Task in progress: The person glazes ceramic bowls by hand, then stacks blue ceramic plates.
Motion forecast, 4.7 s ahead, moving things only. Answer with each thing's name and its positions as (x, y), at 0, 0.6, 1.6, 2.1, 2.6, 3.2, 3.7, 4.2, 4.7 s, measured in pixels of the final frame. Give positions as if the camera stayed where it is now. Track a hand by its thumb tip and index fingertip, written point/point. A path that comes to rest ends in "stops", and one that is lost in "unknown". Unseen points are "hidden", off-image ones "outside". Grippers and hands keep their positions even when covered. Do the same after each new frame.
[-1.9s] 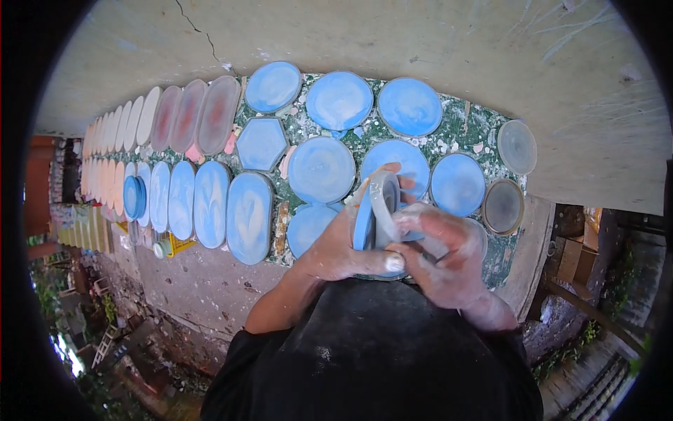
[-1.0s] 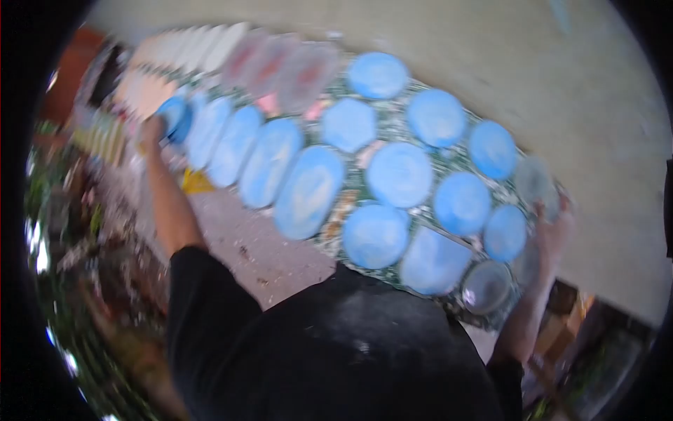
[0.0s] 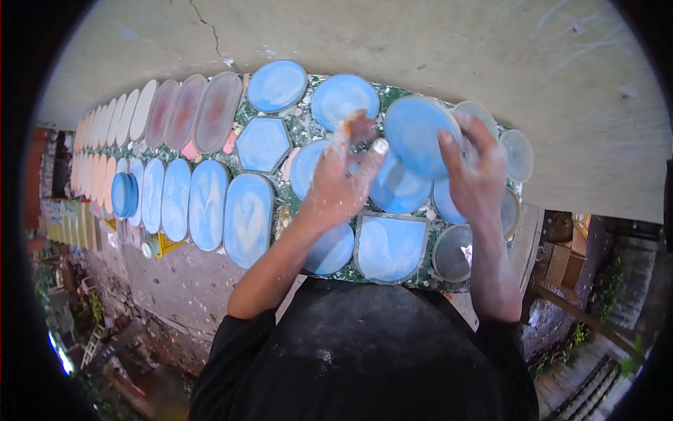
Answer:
round blue plate: (423, 137) (369, 228) (106, 202) (118, 194) (126, 190) (126, 190) (126, 190) hidden hidden
round translucent silicone mold: (424, 137) (393, 219) (418, 110) stops
round blue plate: (448, 200) (448, 200) (448, 200) (448, 200) (458, 207) (424, 255) (337, 216) (104, 183) (116, 192)
round purplish silicone mold: (448, 201) (448, 201) (448, 201) (448, 201) (458, 207) (448, 228) (462, 201) (458, 182) (458, 182)
left hand: (382, 143)/(369, 117) (357, 215)/(348, 184) (94, 205)/(92, 204) (109, 185)/(106, 193) (334, 227)/(335, 179) (414, 240)/(418, 214) (337, 239)/(352, 161) (93, 186)/(91, 184) (109, 192)/(106, 199)
right hand: (442, 133)/(450, 119) (395, 240)/(389, 222) (442, 120)/(459, 93) (458, 203)/(487, 163) (432, 236)/(492, 166) (472, 253)/(466, 239) (499, 215)/(499, 202) (482, 192)/(493, 182) (437, 211)/(447, 190)

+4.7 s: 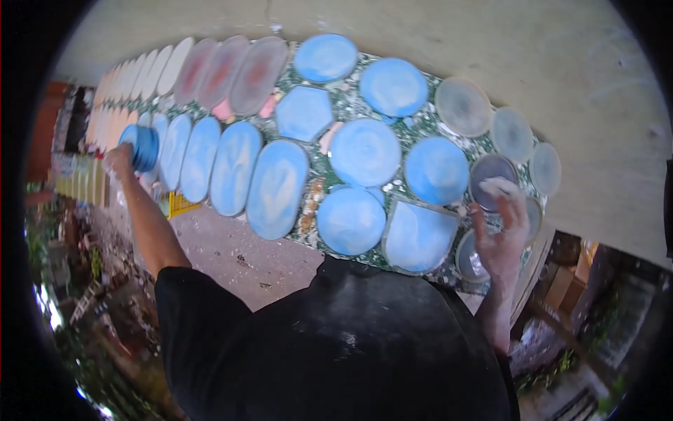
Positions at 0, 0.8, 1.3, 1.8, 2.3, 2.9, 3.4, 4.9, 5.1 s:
blue ribbed arch tray: (420, 237) (435, 261) (437, 245) (331, 208) (168, 154) (178, 139) (174, 149) stops
ribbed arch silicone mold: (420, 238) (436, 261) (446, 247) (478, 257) (429, 244) stops
round blue plate: (436, 171) (436, 171) (436, 171) (436, 171) (436, 171) (436, 171) (436, 171) (127, 176) (108, 159)
left hand: (126, 145)/(122, 152) (419, 228)/(423, 220) (432, 201)/(433, 181) (269, 191)/(284, 177) (155, 140)/(146, 140) (173, 132)/(155, 138) (310, 184)/(306, 168) (104, 191)/(107, 174) (98, 161)/(101, 157)
right hand: (475, 207)/(489, 187) (485, 258)/(487, 249) (472, 255)/(465, 231) (515, 249)/(515, 236) (460, 233)/(464, 220) (346, 257)/(367, 190) (421, 202)/(450, 140) (456, 170)/(460, 156) (456, 163)/(464, 142)

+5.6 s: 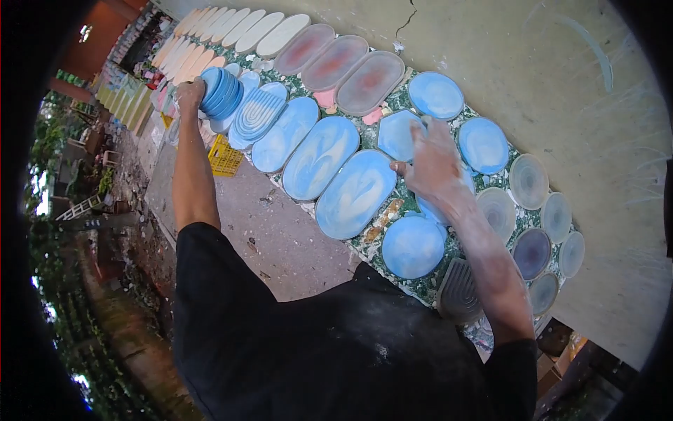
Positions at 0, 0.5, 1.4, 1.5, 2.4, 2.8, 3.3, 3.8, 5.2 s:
blue hexagonal plate: (399, 135) (399, 132) (456, 224) (415, 227) (250, 108) (259, 109) stops
hexagonal silicone mold: (399, 136) (399, 134) (461, 222) (434, 213) (401, 126) stops
round blue plate: (484, 145) (484, 145) (484, 145) (484, 145) (484, 145) (478, 140) (486, 146) (458, 181) (337, 221)
round translucent silicone mold: (484, 146) (484, 146) (484, 146) (484, 146) (484, 146) (478, 141) (484, 146) (451, 180) (495, 121)
left hand: (198, 77)/(193, 85) (231, 74)/(197, 73) (452, 230)/(455, 187) (446, 257)/(452, 190) (252, 102)/(231, 105) (286, 101)/(267, 94) (431, 246)/(430, 210) (427, 180)/(429, 163) (297, 246)/(354, 160)
right hand: (403, 159)/(422, 127) (402, 138)/(432, 104) (477, 247)/(480, 236) (440, 245)/(442, 233) (475, 201)/(496, 171) (468, 152)/(506, 124) (481, 164)/(513, 131) (489, 199)/(495, 182) (523, 140)/(518, 134)

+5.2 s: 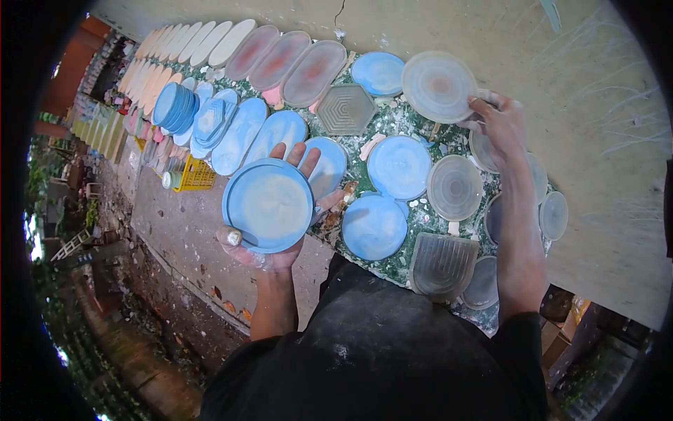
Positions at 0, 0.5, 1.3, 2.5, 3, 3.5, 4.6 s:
round blue plate: (267, 205) (304, 209) (329, 194) (170, 106) (162, 104) stops
round translucent silicone mold: (440, 86) (432, 107) (429, 113) stops
left hand: (231, 232)/(285, 147) (266, 223)/(327, 161) (361, 216)/(313, 142) (176, 91)/(153, 87) (398, 197)/(389, 151) (385, 247)/(376, 193) (370, 129)/(362, 95)
right hand: (471, 99)/(466, 94) (438, 141)/(437, 128) (340, 234)/(334, 146) (442, 162)/(460, 132) (432, 152)/(432, 133) (419, 223)/(430, 185) (393, 93)/(359, 49)

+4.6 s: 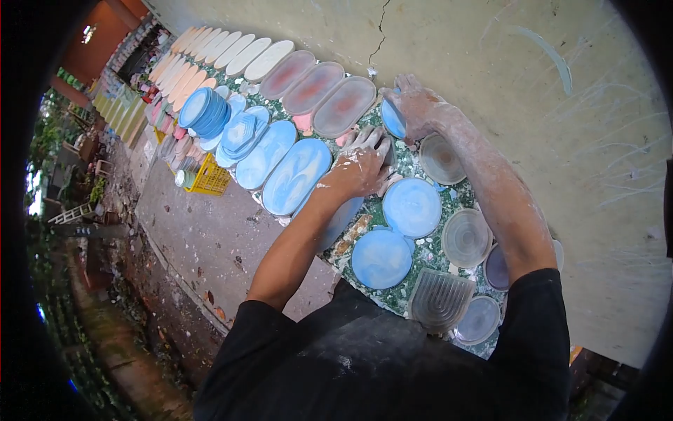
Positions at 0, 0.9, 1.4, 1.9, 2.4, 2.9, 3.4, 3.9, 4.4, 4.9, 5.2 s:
ribbed arch silicone mold: (441, 300) (441, 300) (441, 300) (441, 300) (441, 300) (441, 300) (441, 300) (437, 293) (431, 295) (435, 290) (432, 287)
round blue plate: (394, 116) (427, 139) (426, 274) (346, 235) (188, 97) (198, 105) stops
round translucent silicone mold: (394, 117) (426, 140) (432, 272) (390, 251) (405, 121) (404, 113) stops
left hand: (390, 168)/(387, 136) (398, 154)/(393, 140) (411, 236)/(432, 235) (340, 247)/(375, 185) (176, 98)/(176, 102) (203, 95)/(182, 98) (208, 101)/(195, 91) (186, 102)/(179, 99) (179, 101)/(179, 101) (184, 99)/(182, 101) (162, 115)/(161, 115)
right hand: (415, 137)/(389, 92) (418, 169)/(432, 92) (465, 279)/(459, 263) (417, 258)/(419, 238) (431, 127)/(430, 124) (422, 113)/(430, 108) (450, 143)/(461, 130) (431, 290)/(463, 272) (407, 289)/(419, 280) (407, 293)/(421, 279) (477, 315)/(506, 309)

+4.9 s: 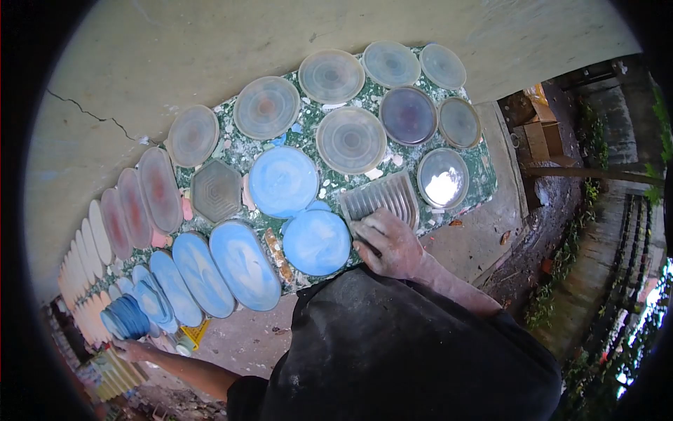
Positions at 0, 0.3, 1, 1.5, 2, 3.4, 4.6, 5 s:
blue marbled oval tray: (245, 265) (245, 265) (245, 265) (245, 265) (234, 265) (187, 265) (177, 343) (243, 334)
pinkish oval silicone mold: (245, 266) (245, 266) (245, 266) (245, 266) (237, 264) (211, 261) (238, 286) (238, 286)
left hand: (111, 338)/(112, 339) (120, 366)/(120, 365) (261, 274)/(222, 259) (236, 294)/(200, 275) (221, 310)/(194, 277) (175, 278)/(180, 256) (147, 345)/(142, 327) (227, 347)/(233, 343)
right hand: (363, 244)/(356, 224) (436, 183)/(453, 151) (354, 183)/(338, 161) (245, 276)/(203, 244) (232, 288)/(198, 241) (143, 272)/(139, 257) (183, 290)/(183, 276) (182, 281)/(184, 274)

